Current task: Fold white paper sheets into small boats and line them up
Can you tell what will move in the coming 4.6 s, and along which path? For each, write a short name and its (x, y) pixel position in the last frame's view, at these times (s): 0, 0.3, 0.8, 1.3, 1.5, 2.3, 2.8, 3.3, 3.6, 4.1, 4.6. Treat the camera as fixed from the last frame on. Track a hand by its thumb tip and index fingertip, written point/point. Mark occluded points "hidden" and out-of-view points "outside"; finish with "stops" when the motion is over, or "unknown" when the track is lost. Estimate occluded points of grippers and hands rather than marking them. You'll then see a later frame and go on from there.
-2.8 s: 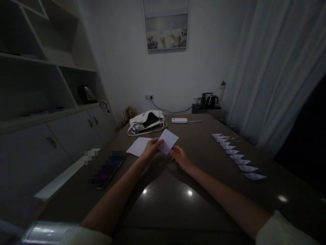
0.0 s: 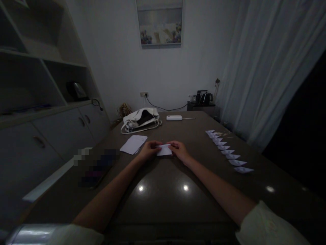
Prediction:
white paper sheet: (165, 150) (164, 149) (163, 153) (163, 154) (164, 155) (161, 152) (163, 154) (174, 144) (169, 149) (171, 157) (173, 171)
left hand: (163, 149)/(163, 146) (163, 150)/(163, 145) (165, 149)/(164, 150) (165, 149)/(164, 150) (166, 150)/(165, 152) (163, 147)/(162, 149) (165, 148)/(164, 150) (161, 144)/(159, 147) (164, 147)/(162, 152) (170, 159)/(167, 161) (166, 167)/(171, 165)
right hand: (168, 146)/(166, 144) (168, 146)/(166, 144) (166, 149)/(165, 147) (165, 149)/(164, 147) (165, 148)/(166, 150) (167, 146)/(167, 148) (167, 148)/(168, 150) (179, 139)/(179, 142) (173, 143)/(174, 145) (171, 153)/(174, 152) (174, 164)/(174, 163)

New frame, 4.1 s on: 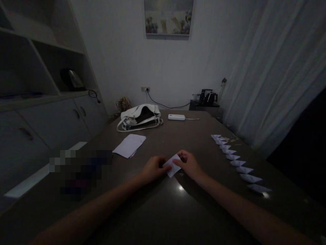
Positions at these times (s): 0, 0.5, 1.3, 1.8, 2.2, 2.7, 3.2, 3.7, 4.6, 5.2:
white paper sheet: (173, 165) (174, 184) (178, 188) (177, 185) (179, 186) (175, 196) (173, 204) (170, 201) (172, 201) (173, 202)
left hand: (171, 167)/(168, 169) (166, 179)/(172, 176) (174, 196)/(176, 172) (168, 183)/(175, 173) (169, 182)/(175, 172) (170, 186)/(175, 171) (168, 189)/(174, 194) (170, 185)/(171, 189) (171, 189)/(174, 189) (172, 190)/(174, 186)
right hand: (173, 160)/(176, 158) (176, 174)/(176, 172) (173, 178)/(176, 177) (173, 189)/(175, 182) (172, 195)/(175, 182) (178, 185)/(178, 187) (177, 187)/(177, 186) (175, 200)/(177, 193) (178, 200)/(178, 196) (184, 210)/(181, 198)

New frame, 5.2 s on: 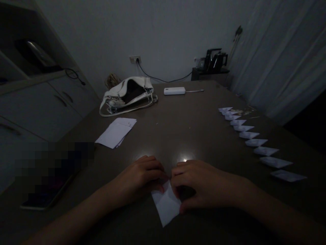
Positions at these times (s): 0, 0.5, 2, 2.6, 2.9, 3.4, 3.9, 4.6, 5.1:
white paper sheet: (167, 203) (164, 179) (166, 160) (163, 174) (166, 177) stops
left hand: (166, 188)/(169, 180) (162, 176)/(165, 163) (159, 171)/(165, 166) (162, 172)/(168, 167) (164, 176)/(169, 162) (162, 173)/(165, 168) (163, 174)/(165, 171) (163, 172)/(165, 171) (163, 171)/(162, 174)
right hand: (182, 214)/(179, 197) (174, 187)/(172, 179) (169, 164)/(169, 164) (169, 175)/(168, 170) (168, 173)/(168, 164) (168, 173)/(169, 164) (168, 173)/(169, 165) (168, 171)/(168, 165) (168, 168)/(171, 171)

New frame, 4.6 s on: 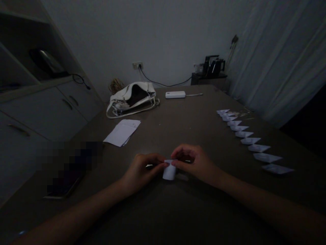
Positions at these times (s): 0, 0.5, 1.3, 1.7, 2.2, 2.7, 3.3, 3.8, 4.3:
white paper sheet: (170, 170) (169, 169) (167, 166) (167, 166) (167, 168) (167, 167) (167, 167) (167, 163) (166, 174)
left hand: (167, 165)/(168, 165) (167, 164)/(166, 167) (165, 161)/(163, 165) (163, 162)/(164, 163) (165, 163)/(164, 166) (167, 160)/(163, 165) (168, 159)/(163, 165) (165, 157)/(162, 162) (168, 169)/(167, 168)
right hand: (171, 164)/(171, 159) (171, 162)/(174, 165) (173, 158)/(174, 160) (174, 159)/(175, 160) (172, 163)/(173, 165) (172, 164)/(177, 171) (171, 168)/(174, 179) (171, 163)/(176, 173) (173, 165)/(173, 166)

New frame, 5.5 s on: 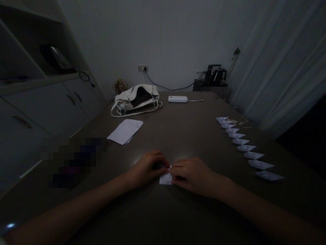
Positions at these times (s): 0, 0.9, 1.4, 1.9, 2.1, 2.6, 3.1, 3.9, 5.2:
white paper sheet: (166, 177) (165, 178) (168, 175) (168, 175) (169, 175) (168, 174) (167, 175) (169, 168) (170, 173)
left hand: (168, 170)/(169, 168) (168, 170)/(170, 169) (169, 180)/(172, 166) (169, 181)/(171, 166) (169, 180)/(172, 166) (170, 181)/(172, 167) (168, 178)/(168, 169) (172, 175)/(170, 163) (170, 166)/(165, 164)
right hand: (175, 181)/(176, 182) (174, 185)/(175, 187) (175, 173)/(173, 170) (176, 166)/(174, 167) (178, 162)/(175, 162) (181, 162)/(176, 163) (175, 169)/(173, 167) (170, 166)/(171, 163) (171, 165)/(173, 165)

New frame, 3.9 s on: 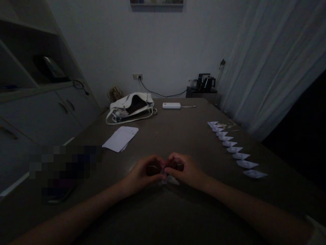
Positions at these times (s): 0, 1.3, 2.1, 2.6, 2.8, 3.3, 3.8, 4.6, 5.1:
left hand: (167, 178)/(165, 167) (165, 170)/(160, 169) (162, 171)/(159, 164) (158, 168)/(154, 165) (160, 168)/(157, 160) (159, 168)/(158, 164) (157, 167)/(155, 165) (161, 173)/(166, 170) (163, 173)/(166, 171)
right hand: (165, 170)/(166, 167) (166, 169)/(168, 169) (176, 167)/(171, 165) (173, 166)/(167, 166) (174, 167)/(166, 166) (174, 166)/(166, 166) (174, 168)/(164, 167) (173, 165)/(167, 166) (172, 165)/(165, 165)

